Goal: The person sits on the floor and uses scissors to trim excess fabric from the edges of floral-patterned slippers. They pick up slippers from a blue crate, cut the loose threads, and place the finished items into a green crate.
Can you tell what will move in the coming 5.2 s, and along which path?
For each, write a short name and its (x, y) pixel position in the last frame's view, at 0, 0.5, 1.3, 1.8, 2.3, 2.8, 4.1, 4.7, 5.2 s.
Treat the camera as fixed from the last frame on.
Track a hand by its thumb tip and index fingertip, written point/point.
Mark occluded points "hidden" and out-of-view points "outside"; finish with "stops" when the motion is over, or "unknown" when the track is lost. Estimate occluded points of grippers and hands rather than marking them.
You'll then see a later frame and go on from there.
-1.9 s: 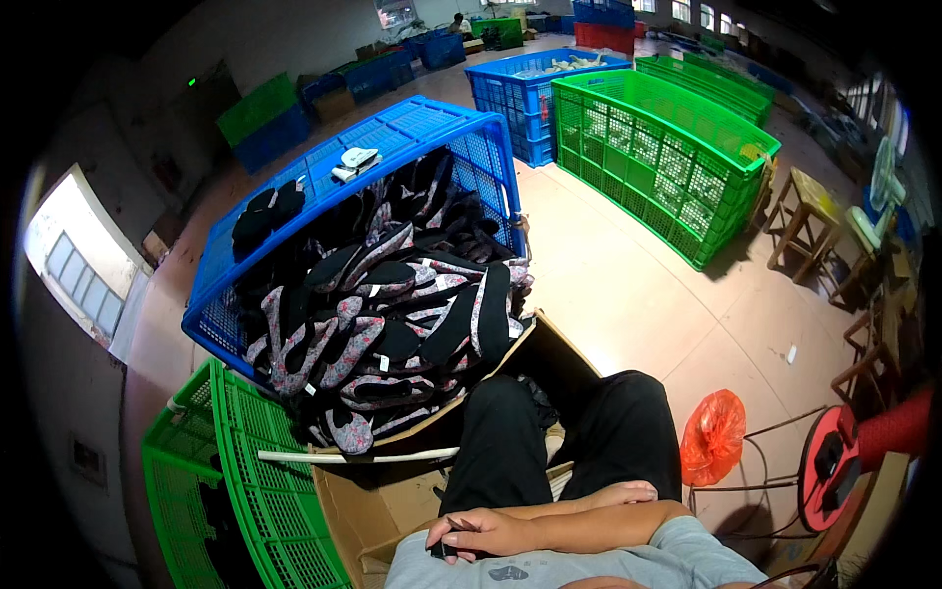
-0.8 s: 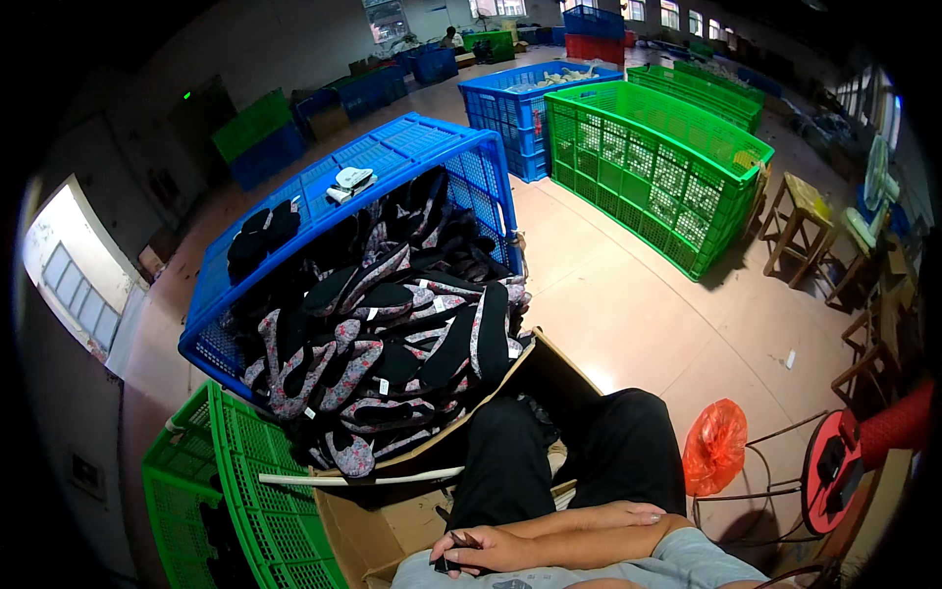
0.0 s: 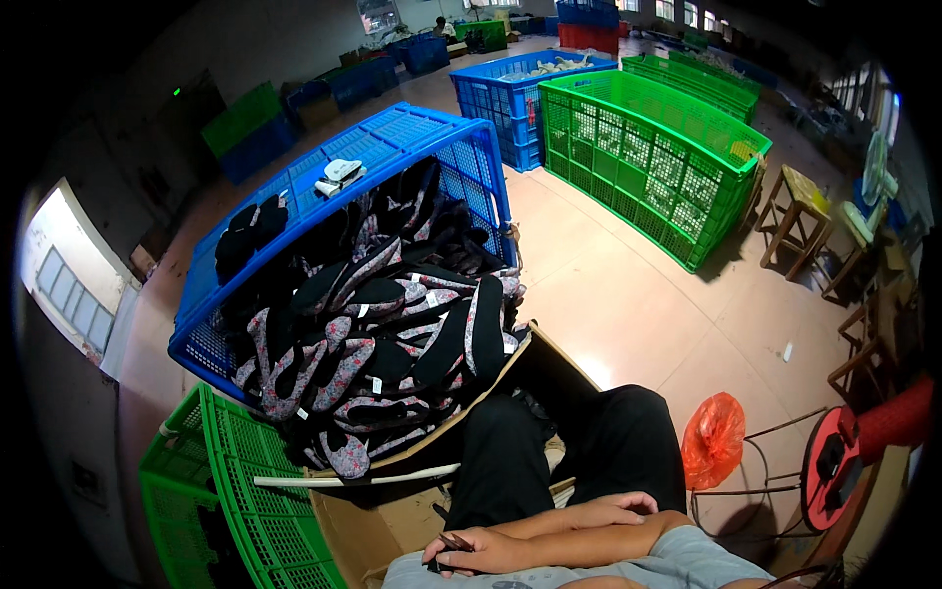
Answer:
floral slipper with black sole: (484, 324) (484, 324) (477, 328) (497, 445) (506, 492) (499, 513) stops
small black thread scissors: (449, 552) (509, 507) (577, 425) (585, 416) (572, 439) (561, 469) (588, 449) (614, 443) (565, 474)
right hand: (440, 558)/(422, 558) (515, 499)/(494, 498) (567, 434)/(557, 424) (575, 418)/(564, 417) (554, 447)/(545, 443) (552, 489)/(543, 464) (567, 449)/(560, 453) (607, 446)/(592, 443) (569, 469)/(564, 477)

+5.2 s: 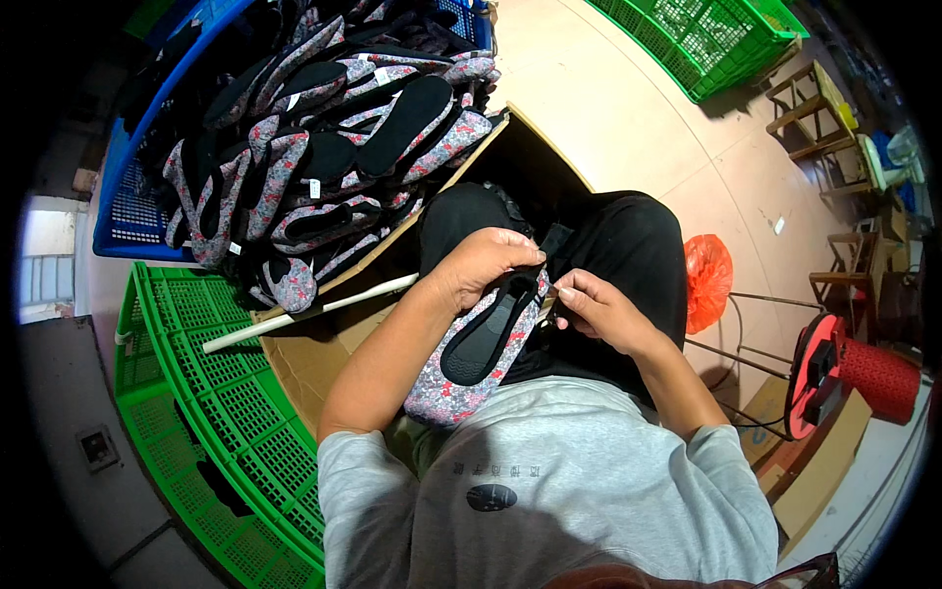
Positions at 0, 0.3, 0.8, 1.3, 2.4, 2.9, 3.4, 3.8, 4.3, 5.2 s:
floral slipper with black sole: (480, 342) (481, 342) (480, 344) (483, 342) (493, 343) (498, 333) stops
small black thread scissors: (556, 296) (548, 286) (544, 279) (544, 279) (549, 311) (535, 320) (524, 307) stops
left hand: (541, 256)/(541, 263) (542, 257)/(544, 263) (544, 257)/(545, 262) (546, 258)/(546, 263) (506, 304)/(515, 290) (502, 297)/(501, 292) (494, 299)/(488, 294) (501, 306)/(493, 302) (504, 307)/(498, 305) (507, 310)/(502, 307)
right hand: (563, 289)/(554, 298) (554, 281)/(550, 296) (548, 280)/(549, 294) (548, 280)/(550, 293) (570, 303)/(542, 312) (548, 314)/(531, 318) (519, 320)/(524, 310) (513, 318)/(526, 301) stops

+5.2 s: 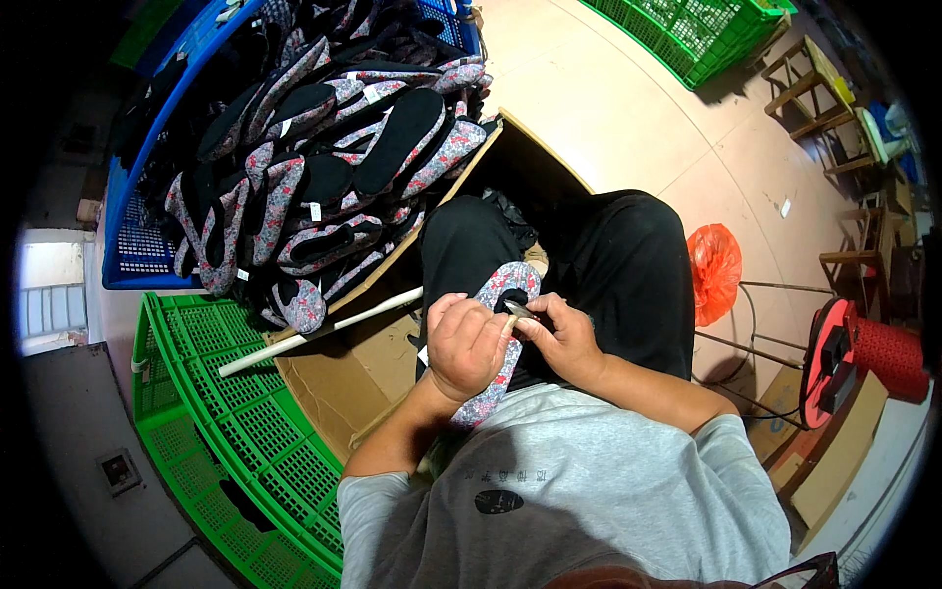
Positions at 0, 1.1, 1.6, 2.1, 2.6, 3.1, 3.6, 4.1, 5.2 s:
floral slipper with black sole: (503, 350) (495, 352) (500, 352) (501, 354) (500, 353) (499, 352) (496, 334) (515, 320) (506, 342)
small black thread scissors: (524, 311) (548, 306) (538, 310) (536, 306) (534, 305) (556, 292) (526, 236) hidden (540, 273)
left hand: (510, 322)/(505, 320) (505, 304)/(525, 289) (506, 295)/(511, 285) (505, 296)/(513, 284) (504, 295)/(513, 284) (495, 300)/(499, 267) (490, 264)/(477, 261) (498, 276)/(487, 233) (492, 311)/(513, 307)
right hand: (519, 324)/(530, 310) (568, 301)/(546, 298) (538, 321)/(538, 303) (533, 317)/(534, 303) (534, 315)/(534, 303) (543, 297)/(552, 273) (515, 261)/(526, 222) (543, 254)/(518, 205) (534, 306)/(522, 298)

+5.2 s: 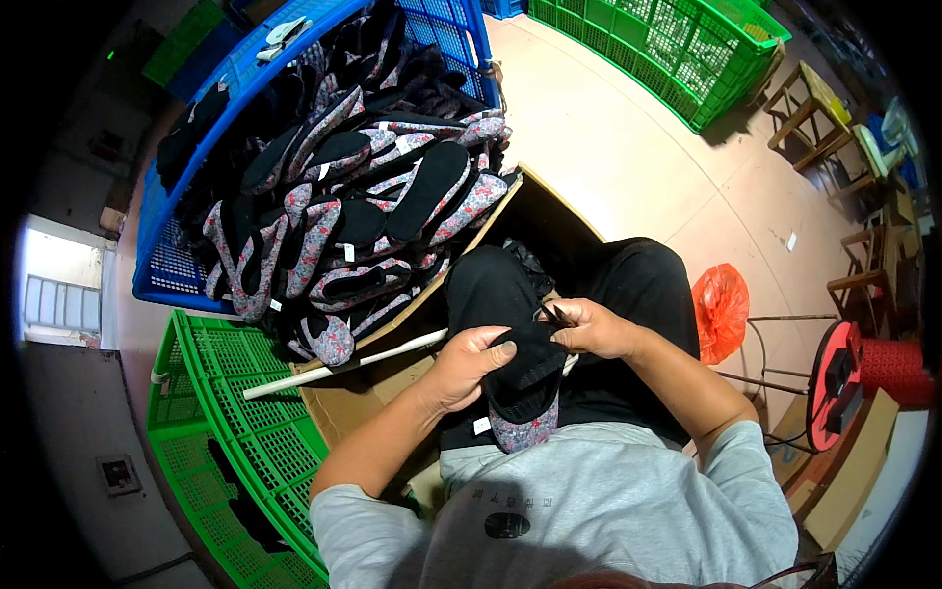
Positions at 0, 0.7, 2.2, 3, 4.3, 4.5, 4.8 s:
floral slipper with black sole: (525, 375) (558, 366) (527, 366) (527, 351) (520, 349) (520, 354) (509, 350)
small black thread scissors: (556, 315) (529, 316) (564, 316) (545, 283) (540, 296) (538, 299) (553, 312)
left hand: (514, 347)/(532, 344) (543, 374)/(568, 338) (517, 298)/(512, 300) (540, 308)/(531, 296) (496, 316)/(501, 293) (500, 311)/(512, 295) (465, 317)/(468, 306)
right hand: (550, 344)/(540, 337) (522, 335)/(517, 333) (537, 336)/(550, 329) (529, 295)/(535, 271) (521, 307)/(521, 290) (519, 311)/(520, 291) (531, 324)/(535, 305)

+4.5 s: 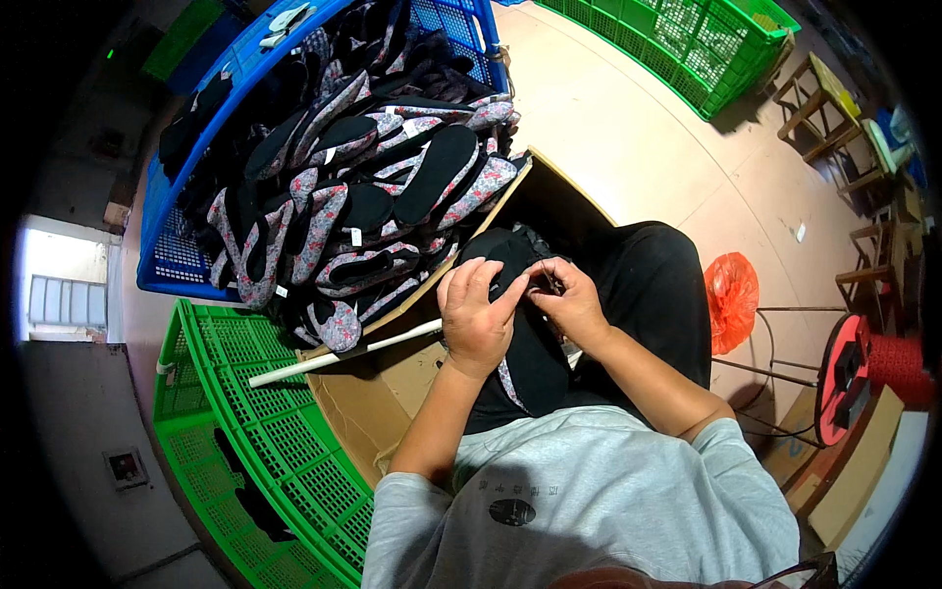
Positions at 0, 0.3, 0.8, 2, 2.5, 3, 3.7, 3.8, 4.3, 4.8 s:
floral slipper with black sole: (530, 339) (518, 334) (514, 337) (547, 322) (569, 305) (578, 306) (593, 313) (561, 310) (465, 275) (493, 273)
small black thread scissors: (548, 283) (563, 296) (568, 299) (584, 287) (580, 287) (581, 289) (582, 292) (582, 293) (589, 292) (610, 277)
left hand: (510, 295)/(522, 277) (474, 300)/(476, 289) (461, 318)/(433, 297) (520, 321)/(520, 316) (570, 323)/(562, 308) (588, 335)/(584, 330) (618, 357)/(600, 351) (560, 309)/(563, 311) (490, 268)/(479, 234) (467, 264)/(480, 236)
right hand: (528, 295)/(530, 274) (540, 308)/(545, 289) (546, 319)/(545, 305) (559, 306)/(563, 299) (558, 302)/(567, 301) (562, 301)/(554, 308) (564, 302)/(554, 310) (566, 298)/(560, 304) (573, 295)/(574, 297) (602, 280)/(603, 273)

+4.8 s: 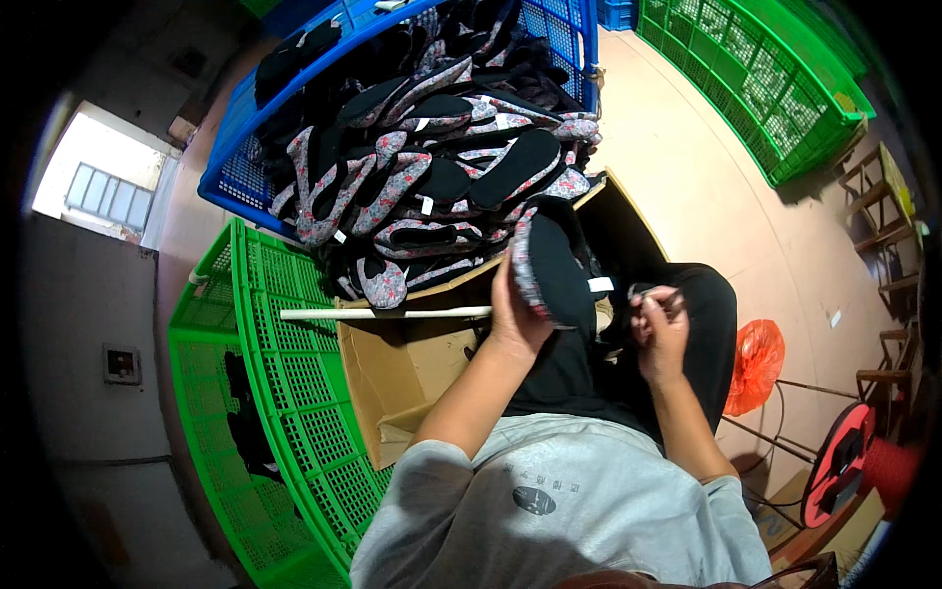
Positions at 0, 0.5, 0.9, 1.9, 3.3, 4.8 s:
floral slipper with black sole: (552, 268) (621, 291) (580, 329) (561, 292) (570, 288) (566, 295)
small black thread scissors: (655, 300) (648, 297) (593, 348) (587, 250) (592, 276) (593, 284)
left hand: (531, 253)/(548, 232) (591, 271)/(609, 272) (553, 315)/(559, 319) (554, 318)/(541, 302) (555, 310)/(546, 309) (556, 314)/(554, 289)
right hand: (647, 301)/(649, 296) (629, 314)/(638, 284) (577, 362)/(579, 334) (560, 261)/(563, 262) (576, 270)/(581, 263) (585, 296)/(593, 288)

